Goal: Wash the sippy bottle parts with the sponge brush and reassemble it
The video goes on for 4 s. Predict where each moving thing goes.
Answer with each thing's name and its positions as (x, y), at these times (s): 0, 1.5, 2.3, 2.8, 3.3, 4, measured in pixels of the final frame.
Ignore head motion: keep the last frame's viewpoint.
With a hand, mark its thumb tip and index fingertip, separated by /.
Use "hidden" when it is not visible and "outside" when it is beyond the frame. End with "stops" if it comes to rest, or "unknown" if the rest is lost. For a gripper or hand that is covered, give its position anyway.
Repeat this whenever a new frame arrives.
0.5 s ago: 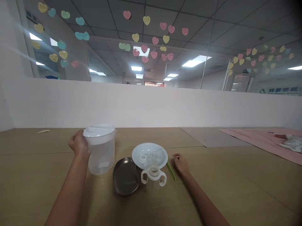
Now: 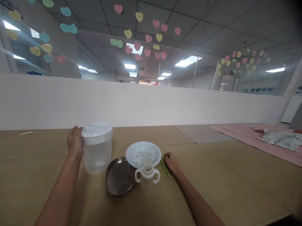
clear plastic pitcher with white lid: hidden (108, 133) (107, 129) (119, 143) (119, 142) (122, 139)

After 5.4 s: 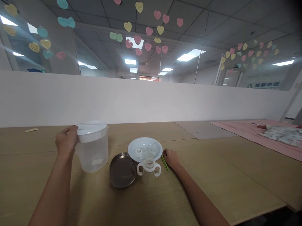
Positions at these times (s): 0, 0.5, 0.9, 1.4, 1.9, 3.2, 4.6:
yellow sponge brush with green handle: (164, 162) (164, 162) (164, 162) (164, 162) (162, 163) (150, 142) (160, 143)
weighted straw with clear disc: hidden hidden hidden hidden hidden (136, 131) (143, 130)
left hand: (77, 127)/(77, 129) (118, 121)/(121, 116) (147, 157)/(146, 159) (148, 158)/(149, 161) (145, 158)/(145, 159) (138, 128)/(140, 130) (144, 128)/(147, 128)
right hand: (166, 154)/(165, 154) (163, 149)/(164, 154) (163, 150)/(164, 154) (163, 151)/(164, 154) (162, 156)/(162, 157) (158, 149)/(155, 144) (166, 149)/(166, 154)

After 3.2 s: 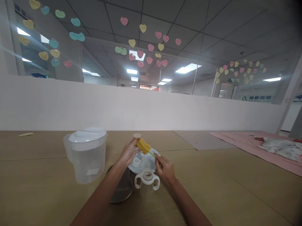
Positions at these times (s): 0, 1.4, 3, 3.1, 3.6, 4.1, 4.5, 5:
yellow sponge brush with green handle: (150, 152) (160, 153) (156, 152) (156, 152) (155, 155) (159, 157) (154, 155) (157, 154)
weighted straw with clear disc: (137, 139) (144, 139) hidden hidden (117, 179) stops
clear dome bottle cap: hidden hidden hidden hidden (141, 148) (151, 152) (138, 144) (123, 169)
left hand: (138, 137)/(140, 139) (144, 137)/(148, 137) (146, 167)/(143, 165) (144, 166)/(143, 161) (143, 151)/(145, 140) (150, 158)/(156, 155) (140, 146)/(140, 139) (123, 169)/(128, 163)
right hand: (158, 160)/(154, 154) (165, 160)/(166, 165) (163, 159)/(164, 162) (163, 159)/(163, 162) (162, 160)/(163, 164) (164, 162)/(164, 167) (162, 162)/(162, 165) (163, 160)/(163, 164)

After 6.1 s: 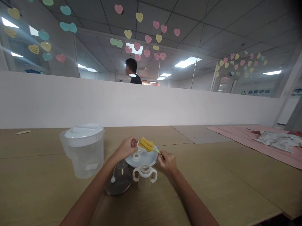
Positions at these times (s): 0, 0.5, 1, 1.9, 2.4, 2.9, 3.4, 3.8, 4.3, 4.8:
yellow sponge brush with green handle: (153, 149) (149, 151) (151, 150) (151, 150) (154, 147) (155, 149) (159, 146) (158, 148) (161, 144) (156, 139)
clear sippy bottle with white handles: (145, 178) (145, 178) (145, 178) (145, 178) (145, 178) (145, 178) (145, 178) (145, 178) (147, 177) (141, 148)
white screw ring: (136, 157) (136, 157) (136, 157) (138, 149) (139, 145) (137, 135) (124, 167) (120, 179) stops
clear silicone nipple: (137, 145) (132, 141) (121, 174) (121, 178) (121, 178) (121, 178) (121, 178) hidden hidden hidden
left hand: (136, 149)/(137, 145) (130, 140)/(129, 140) (119, 172)/(122, 166) (142, 161)/(135, 161) (139, 145)/(139, 148) (137, 138)/(137, 139) (124, 171)/(125, 164) (122, 177)/(123, 171) (152, 186)/(154, 167) (145, 148)/(141, 137)
right hand: (159, 155)/(160, 158) (157, 156)/(157, 158) (158, 156)/(158, 158) (158, 156)/(158, 158) (159, 154)/(159, 158) (160, 155)/(159, 155) (163, 153)/(163, 155) (163, 153)/(163, 156) (167, 153)/(163, 151) (164, 148)/(162, 147)

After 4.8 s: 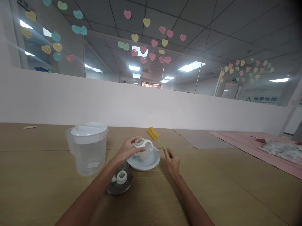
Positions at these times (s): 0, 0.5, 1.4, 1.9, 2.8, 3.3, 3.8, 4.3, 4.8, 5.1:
yellow sponge brush with green handle: (159, 141) (153, 148) (154, 153) (166, 146) (159, 169) stops
clear sippy bottle with white handles: (143, 149) (130, 145) (132, 144) (139, 144) (149, 180) stops
weighted straw with clear disc: (114, 177) (114, 177) (114, 177) (114, 177) (114, 177) (114, 177) (108, 162) (136, 139) (141, 139) (139, 140)
thin wire straw brush: (145, 155) (145, 155) (145, 155) (145, 155) (145, 155) (145, 154) (138, 149) (151, 136) (160, 131) (157, 131)
left hand: (147, 149)/(144, 138) (135, 148)/(136, 138) (136, 147)/(143, 146) (144, 143)/(139, 131) (141, 152)/(144, 146) (117, 165)/(122, 158) (114, 161)/(120, 152) (138, 141)/(139, 141) (142, 139)/(143, 140) (143, 138)/(144, 139)
right hand: (165, 151)/(163, 150) (160, 154)/(167, 162) (158, 157)/(163, 162) (170, 150)/(172, 157) (163, 154)/(162, 159) (158, 150)/(159, 150) (145, 141)/(143, 141) (153, 130)/(151, 140) (164, 120)/(163, 138) (166, 120)/(163, 138)

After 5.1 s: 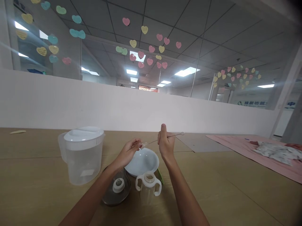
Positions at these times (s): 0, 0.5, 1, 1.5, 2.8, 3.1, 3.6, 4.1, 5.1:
weighted straw with clear disc: (142, 147) (141, 146) (137, 142) (139, 141) (140, 144) (140, 144) (141, 144) (141, 146) (144, 148)
thin wire straw brush: (163, 138) (161, 140) (153, 141) (157, 140) hidden hidden hidden (155, 140) (148, 146)
left hand: (141, 143)/(142, 144) (144, 146)/(144, 152) (140, 141)/(140, 147) (139, 141)/(140, 146) (139, 143)/(143, 142) (139, 143)/(142, 142) (140, 143)/(143, 142) (144, 144)/(145, 146) (144, 146)/(147, 152)
right hand: (166, 124)/(163, 143) (167, 126)/(161, 143) (157, 127)/(158, 146) (158, 126)/(160, 144) (165, 125)/(161, 144) (162, 125)/(161, 146) (164, 126)/(162, 145) (153, 129)/(151, 146) (151, 132)/(150, 145)

